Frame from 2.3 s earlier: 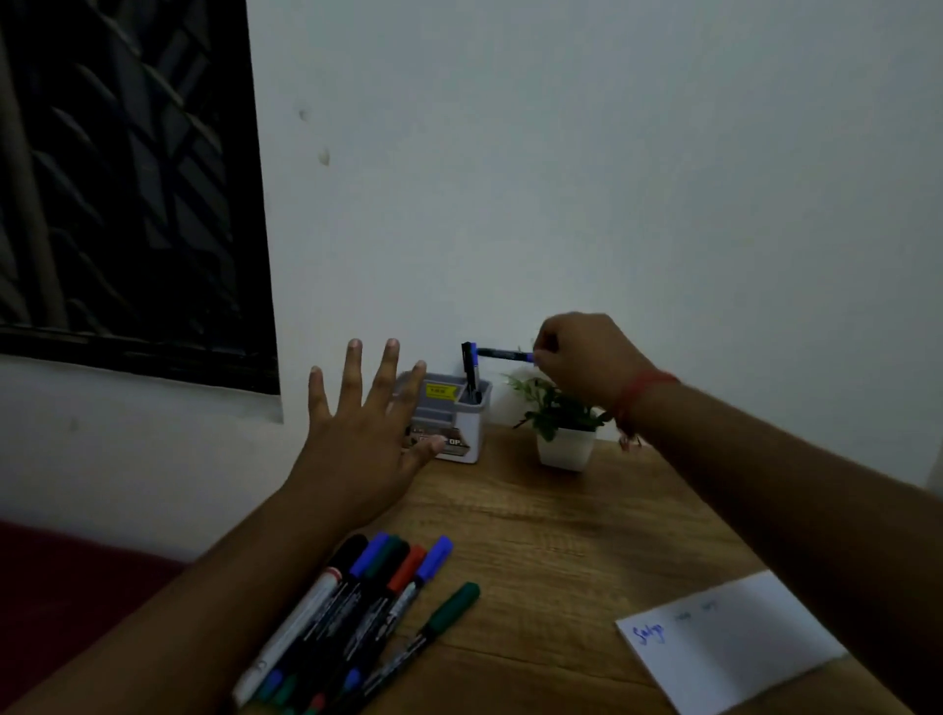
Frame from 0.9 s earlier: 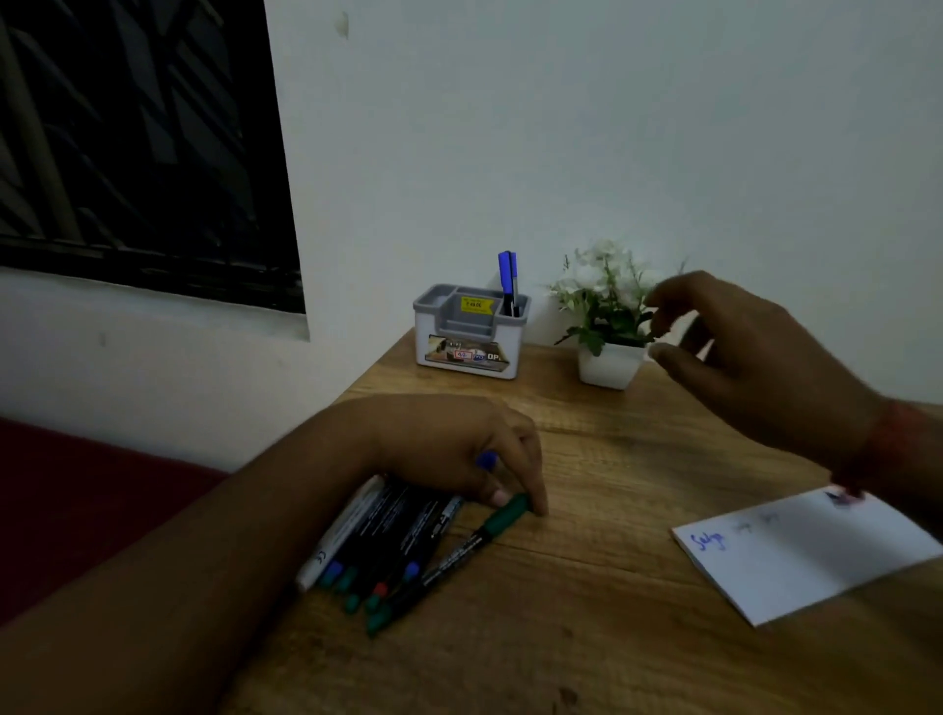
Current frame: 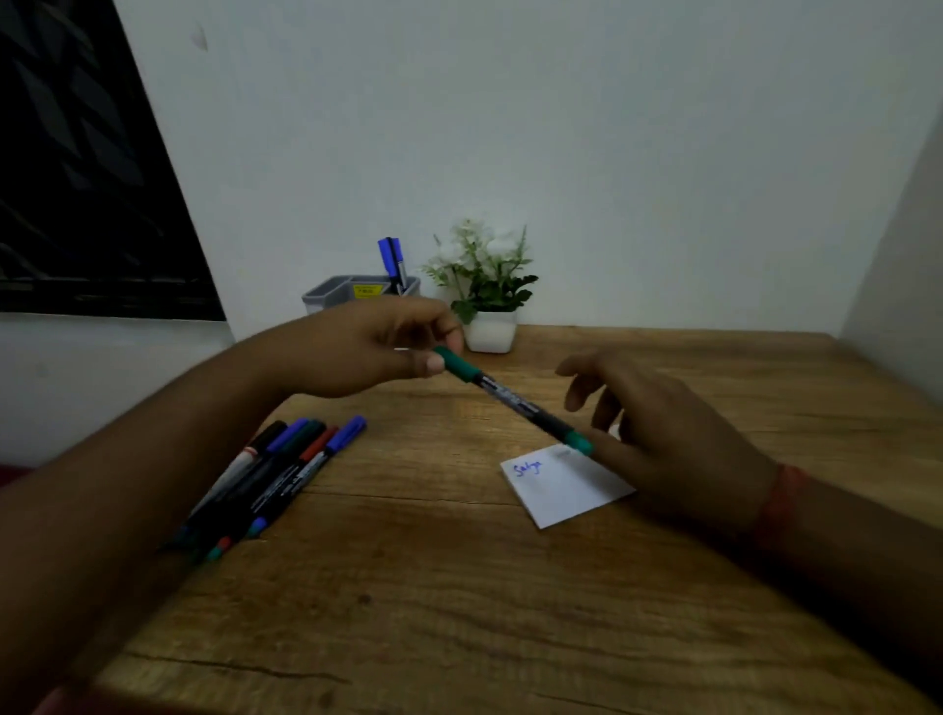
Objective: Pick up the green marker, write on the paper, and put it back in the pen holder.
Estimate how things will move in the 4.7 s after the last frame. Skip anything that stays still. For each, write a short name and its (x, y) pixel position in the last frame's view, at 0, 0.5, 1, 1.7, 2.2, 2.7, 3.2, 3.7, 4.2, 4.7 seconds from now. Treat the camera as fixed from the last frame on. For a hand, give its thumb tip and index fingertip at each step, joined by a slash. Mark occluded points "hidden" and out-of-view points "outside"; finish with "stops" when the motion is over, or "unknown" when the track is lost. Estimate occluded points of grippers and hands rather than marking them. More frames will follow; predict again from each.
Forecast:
green marker: (516, 402) (641, 396) (691, 382) (718, 346) (703, 399) (698, 402) (697, 397) (699, 398) stops
green marker cap: (457, 364) (574, 389) (548, 362) (560, 383) (568, 397) stops
left hand: (444, 364)/(462, 357) (581, 372)/(583, 403) (539, 351)/(534, 368) (595, 375)/(569, 317) (597, 392)/(576, 326) stops
right hand: (563, 434)/(549, 376) (594, 385)/(604, 391) (633, 361)/(633, 366) (638, 380)/(639, 374) (629, 426)/(634, 424) (625, 430)/(630, 431) (625, 426)/(633, 430) (629, 426)/(637, 428) (636, 430)/(640, 431) (637, 423)/(643, 425)

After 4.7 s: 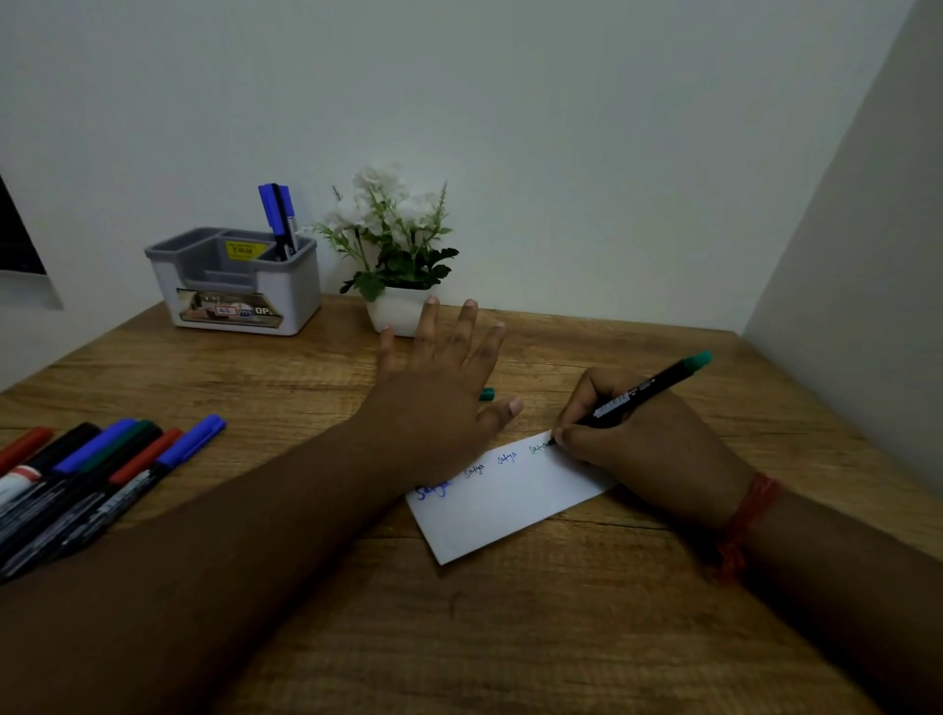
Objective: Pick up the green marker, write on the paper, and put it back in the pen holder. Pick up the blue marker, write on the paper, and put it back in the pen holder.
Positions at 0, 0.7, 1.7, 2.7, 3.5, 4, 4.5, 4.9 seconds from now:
green marker: (632, 397) (685, 383) (674, 383) (640, 379) (580, 326) (322, 197) (293, 226) (302, 242)
green marker cap: (485, 394) (471, 394) (527, 381) (553, 384) (558, 387) (447, 316) (361, 261) (305, 225)
left hand: (516, 394)/(500, 313) (482, 393)/(480, 366) (516, 377)/(530, 373) (544, 371)/(552, 386) (447, 254)/(412, 146) (172, 252)/(129, 156) (133, 249)/(93, 168) (182, 304)/(166, 220)
right hand: (560, 428)/(566, 431) (592, 389)/(594, 379) (609, 366)/(597, 375) (586, 373)/(598, 381) (550, 364)/(540, 353) (328, 188)/(342, 190) (262, 194)/(285, 194) (260, 166)/(266, 126)

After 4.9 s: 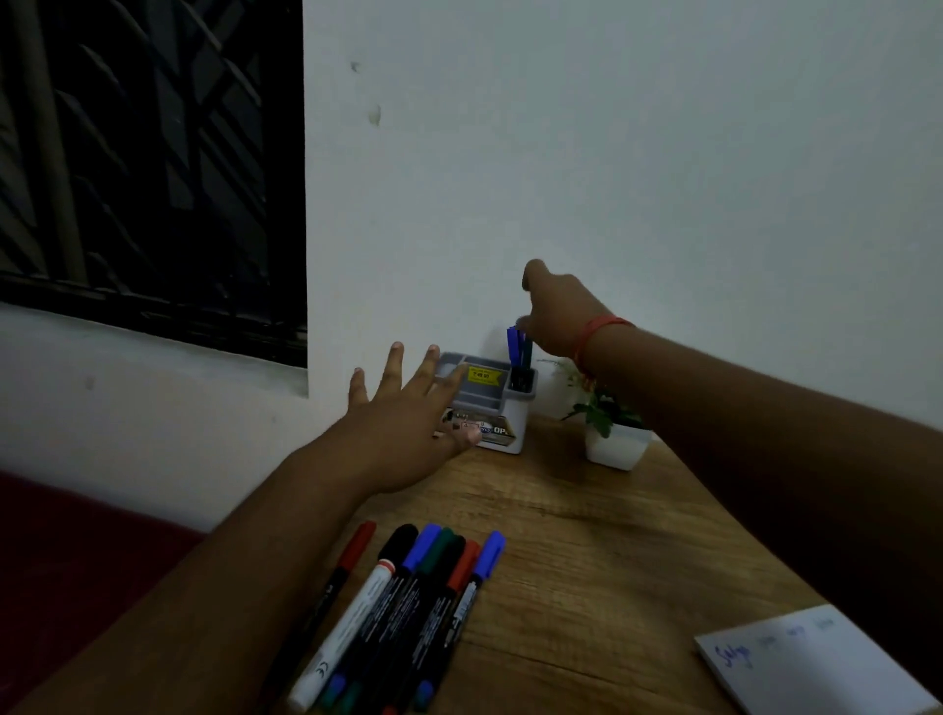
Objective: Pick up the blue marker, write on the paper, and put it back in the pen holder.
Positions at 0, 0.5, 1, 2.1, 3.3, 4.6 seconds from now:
blue marker: (460, 616) (465, 624) (561, 622) (921, 585) outside outside
blue marker cap: (488, 556) (494, 561) (515, 561) (780, 539) (740, 559) (740, 559)
left hand: (480, 431)/(466, 361) (490, 558)/(521, 557) (515, 552)/(533, 558) (793, 513)/(801, 554) (819, 560)/(767, 460) (810, 583)/(772, 484)
right hand: (525, 318)/(533, 290) (609, 448)/(607, 403) (816, 603)/(777, 533) (848, 553)/(872, 568) (903, 557)/(898, 543) (891, 635)/(903, 644)

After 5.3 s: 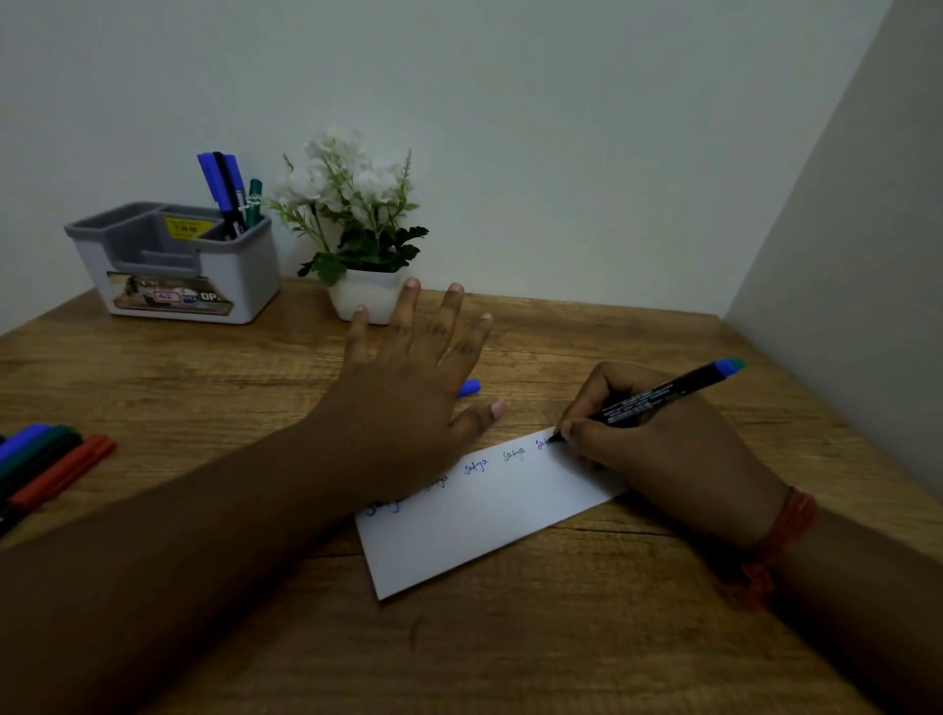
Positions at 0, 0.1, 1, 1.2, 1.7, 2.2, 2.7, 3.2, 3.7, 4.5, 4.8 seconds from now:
blue marker: (648, 401) (643, 403) (648, 397) (678, 381) (672, 385) (660, 385) (651, 389) (627, 383) (620, 368) (389, 241) (204, 160)
blue marker cap: (469, 388) (469, 388) (469, 388) (469, 388) (451, 387) (494, 366) (507, 372) (530, 374) (533, 366) (356, 296) (299, 260)
left hand: (497, 396)/(485, 304) (497, 397)/(486, 304) (498, 398)/(486, 306) (501, 396)/(490, 302) (463, 380)/(456, 360) (481, 360)/(490, 351) (492, 368)/(502, 359) (515, 370)/(520, 360) (528, 363)/(522, 358) (155, 214)/(98, 83) outside
right hand: (565, 426)/(572, 432) (564, 427)/(570, 433) (574, 423)/(578, 429) (594, 396)/(595, 400) (583, 384)/(583, 371) (591, 380)/(569, 358) (579, 386)/(570, 369) (572, 387)/(585, 366) (570, 364)/(587, 363) (351, 279)/(357, 227) (218, 148)/(233, 160)

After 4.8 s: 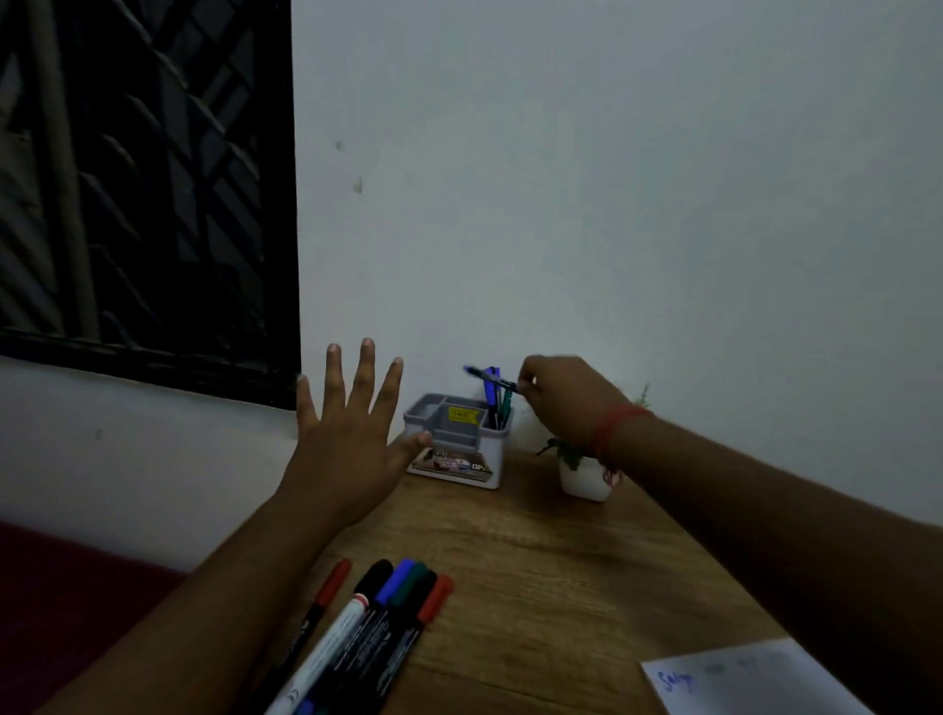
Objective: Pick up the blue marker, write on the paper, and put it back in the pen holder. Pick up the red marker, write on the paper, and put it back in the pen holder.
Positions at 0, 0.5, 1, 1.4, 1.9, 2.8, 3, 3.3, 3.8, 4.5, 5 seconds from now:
blue marker: (508, 385) (461, 383) (453, 395) stops
red marker: (401, 650) (401, 650) (401, 650) (401, 650) (464, 682) (791, 631) (811, 604) (875, 652) (877, 577) outside outside
blue marker cap: (568, 457) (501, 411) (451, 378) stops
red marker cap: (435, 599) (435, 599) (435, 599) (435, 599) (450, 604) (707, 570) (741, 562) (667, 526) (700, 580) (717, 585) hidden
left hand: (427, 429)/(393, 358) (429, 443)/(397, 370) (427, 457)/(402, 384) (438, 559)/(468, 547) (447, 603)/(473, 595) (691, 546)/(704, 576) (728, 537)/(728, 569) (649, 505)/(659, 533) (693, 572)/(687, 549) (761, 572)/(729, 474) (761, 595)/(732, 498)
right hand: (526, 382)/(527, 386) (490, 354)/(476, 354) (467, 355)/(455, 345) (489, 385)/(476, 369) (596, 554)/(576, 519) (740, 636)/(713, 575) (764, 581)/(770, 576) (790, 598)/(801, 616) (807, 540)/(804, 543) (876, 613)/(871, 607) (865, 642)/(868, 643)

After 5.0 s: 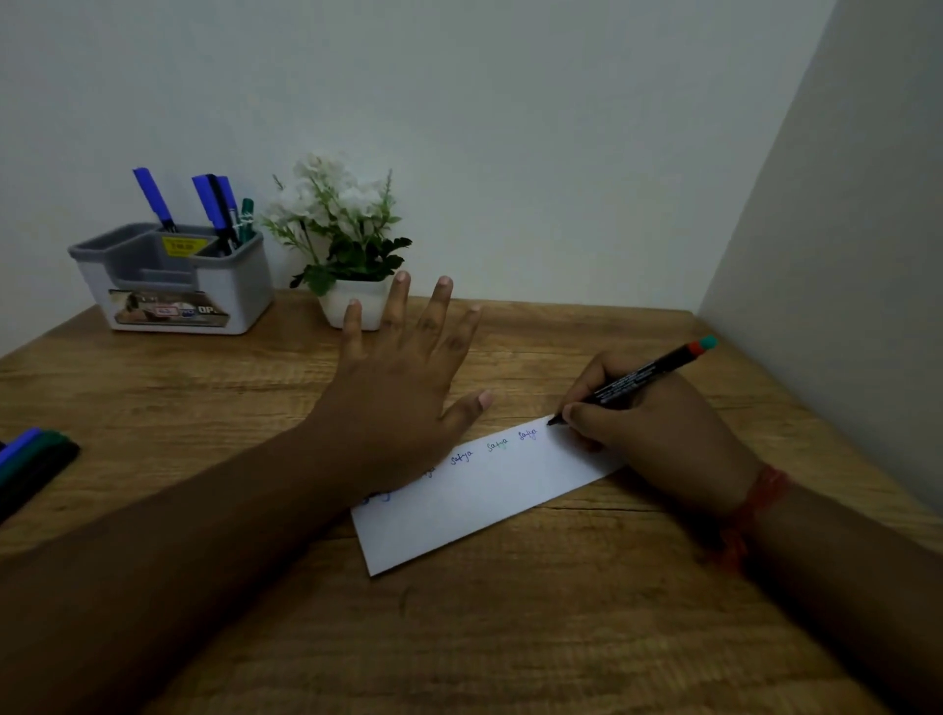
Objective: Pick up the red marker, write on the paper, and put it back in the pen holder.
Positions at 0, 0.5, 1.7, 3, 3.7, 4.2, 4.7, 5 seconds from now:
red marker: (634, 382) (633, 382) (637, 377) (678, 352) (619, 395) (609, 403) (592, 397) (602, 378)
red marker cap: hidden hidden hidden hidden (439, 394) (480, 384) (500, 390) (521, 388)
left hand: (487, 387)/(471, 296) (483, 387)/(469, 300) (481, 389)/(468, 302) (482, 385)/(470, 301) (445, 388)/(451, 378) (484, 390)/(493, 372) (500, 391)/(509, 378) (523, 391)/(527, 384)
right hand: (570, 410)/(570, 410) (569, 415)/(570, 417) (576, 407)/(578, 412) (607, 370)/(604, 376) (567, 391)/(544, 364) (555, 403)/(535, 380) (546, 402)/(562, 390) (545, 386)/(556, 387)

